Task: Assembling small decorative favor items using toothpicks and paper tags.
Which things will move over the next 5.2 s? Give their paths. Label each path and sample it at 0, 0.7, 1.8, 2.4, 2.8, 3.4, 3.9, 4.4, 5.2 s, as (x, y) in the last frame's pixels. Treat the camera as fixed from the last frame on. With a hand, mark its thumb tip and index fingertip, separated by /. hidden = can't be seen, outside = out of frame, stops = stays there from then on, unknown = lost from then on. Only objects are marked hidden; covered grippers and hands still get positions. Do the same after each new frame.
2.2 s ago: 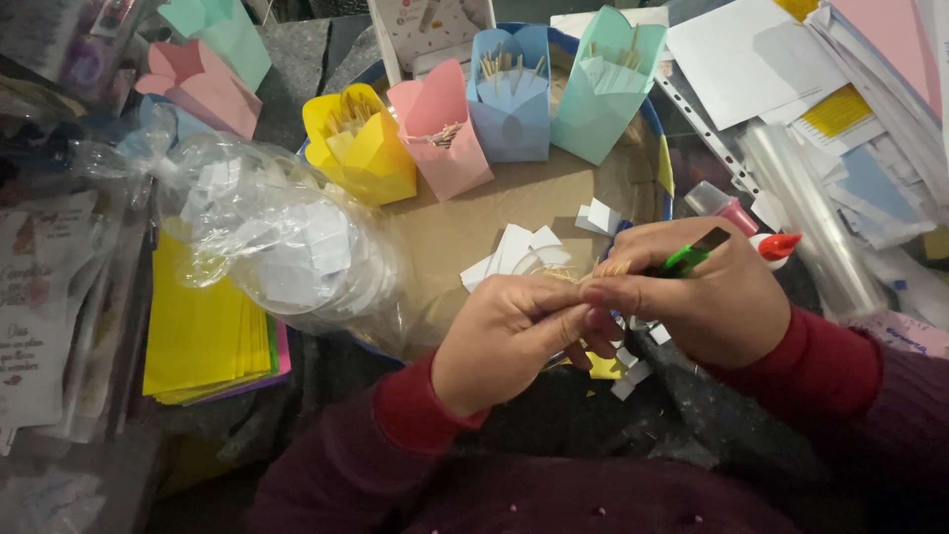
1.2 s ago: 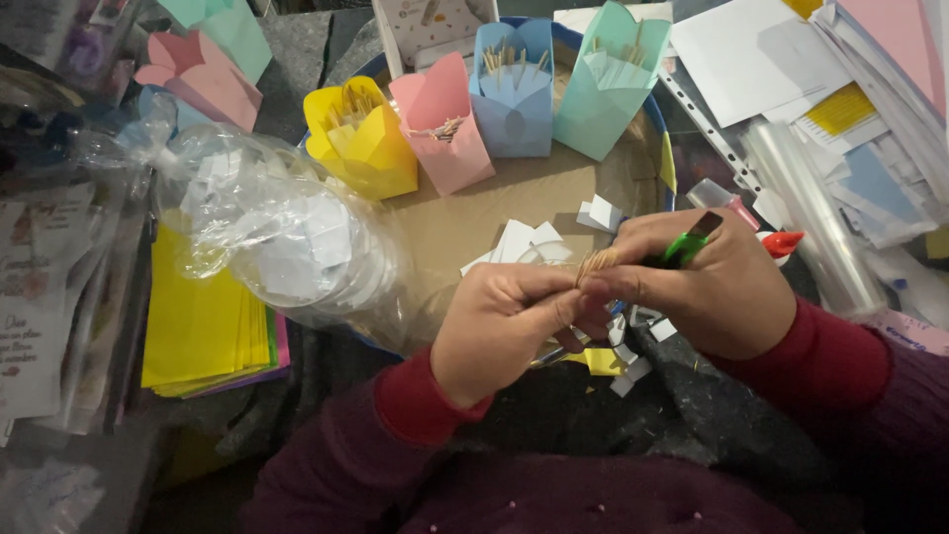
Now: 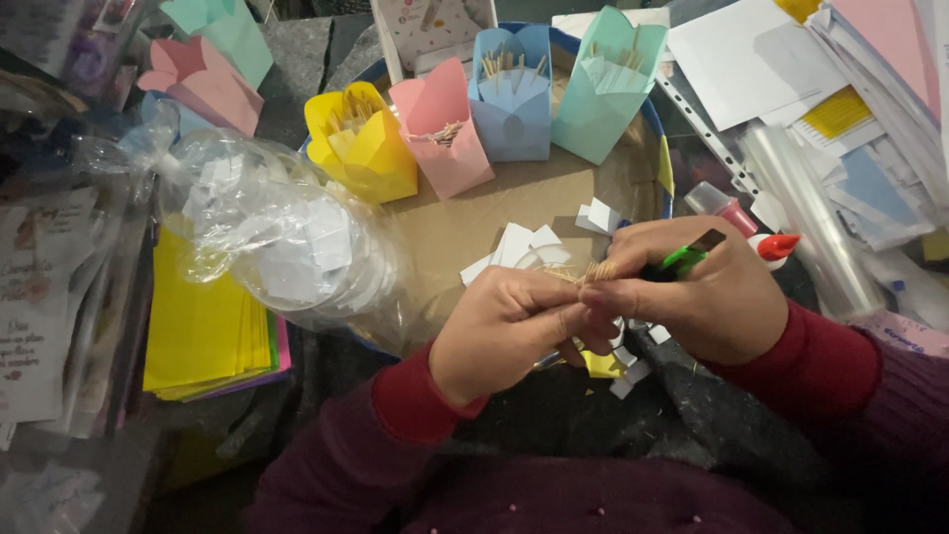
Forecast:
green utility knife: (684, 258) (681, 261) (677, 198) (629, 279) stops
bundle of wooden toothpicks: (595, 276) (601, 272) (579, 261) (572, 258) (578, 258) (580, 258) (578, 264) (579, 266) (587, 274)
left hand: (591, 315)/(608, 324) (598, 315)/(607, 331) (577, 290)/(595, 306) (571, 292)/(592, 300) (572, 292)/(596, 293) (574, 296)/(593, 302) (568, 297)/(587, 306) (571, 301)/(587, 314) (583, 311)/(594, 321)
right hand: (595, 302)/(597, 302) (602, 288)/(590, 282) (639, 232)/(641, 187) (643, 299)/(622, 270) (650, 293)/(628, 265) (647, 298)/(627, 272) (645, 297)/(625, 273) (649, 296)/(630, 272) (648, 299)/(634, 273)

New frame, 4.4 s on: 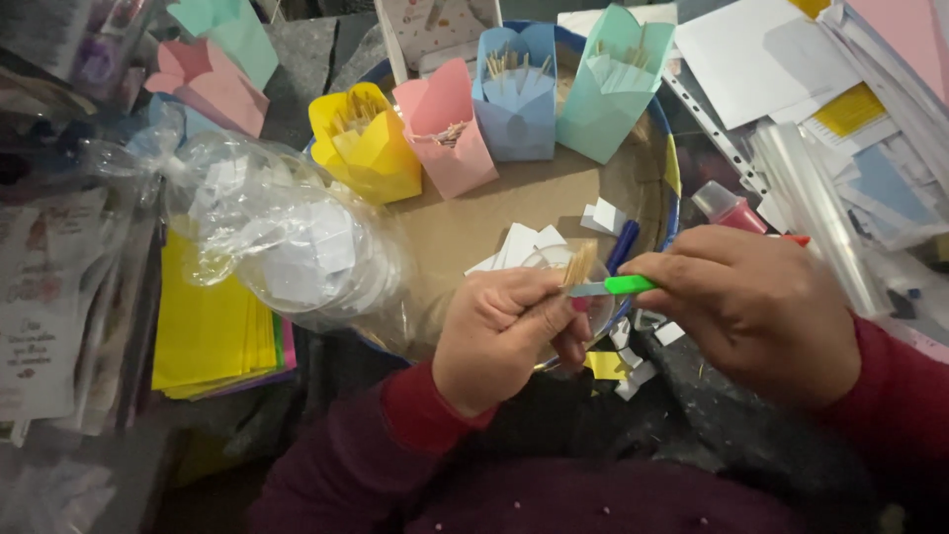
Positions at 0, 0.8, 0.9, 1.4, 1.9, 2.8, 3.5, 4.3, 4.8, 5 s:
green utility knife: (629, 285) (634, 289) (634, 294) (634, 294) (636, 314) (655, 277) (686, 268) (663, 277) (668, 272) (670, 269)
bundle of wooden toothpicks: (578, 270) (587, 278) (588, 283) (595, 286) (600, 300) (589, 309) (608, 290) (616, 300) stops
left hand: (571, 306)/(587, 318) (583, 316)/(594, 326) (585, 318)/(596, 331) (588, 319)/(611, 323) (592, 332)/(611, 356) (582, 349)/(597, 367) (602, 321)/(613, 335) (602, 332)/(618, 335) (602, 331)/(608, 346) (603, 325)/(614, 337)
right hand: (650, 300)/(630, 276) (649, 303)/(635, 277) (649, 305)/(636, 281) (653, 306)/(635, 285) (644, 332)/(630, 303) (662, 284)/(653, 266) (621, 312)/(617, 313) (638, 322)/(620, 322) (638, 321)/(618, 323) (631, 323)/(613, 318)

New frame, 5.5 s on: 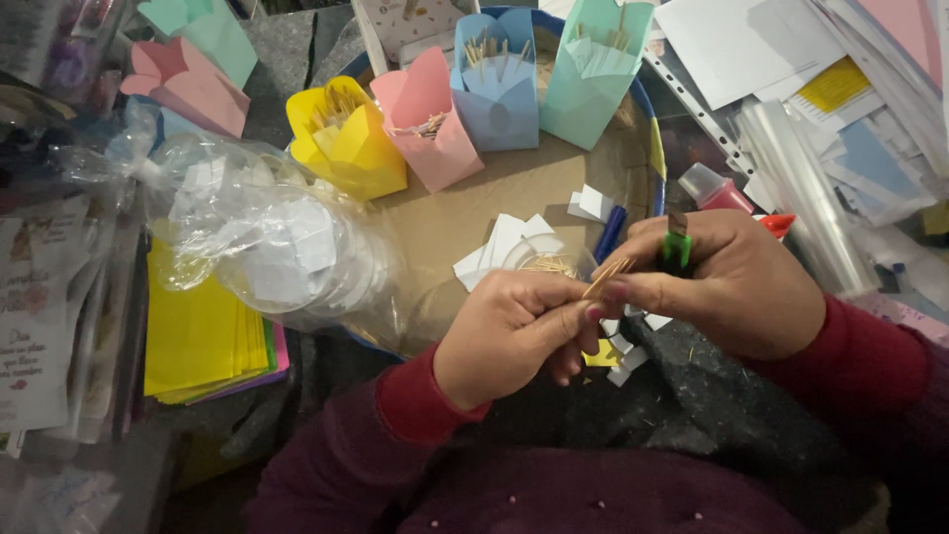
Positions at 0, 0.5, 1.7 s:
green utility knife: (676, 248) (686, 247) (631, 273)
bundle of wooden toothpicks: (605, 277) (601, 277) (580, 259)
left hand: (594, 311)/(607, 325) (591, 312)/(603, 334) (573, 291)/(602, 303)
right hand: (614, 297)/(604, 298) (612, 295)/(612, 298) (621, 282)/(681, 295)

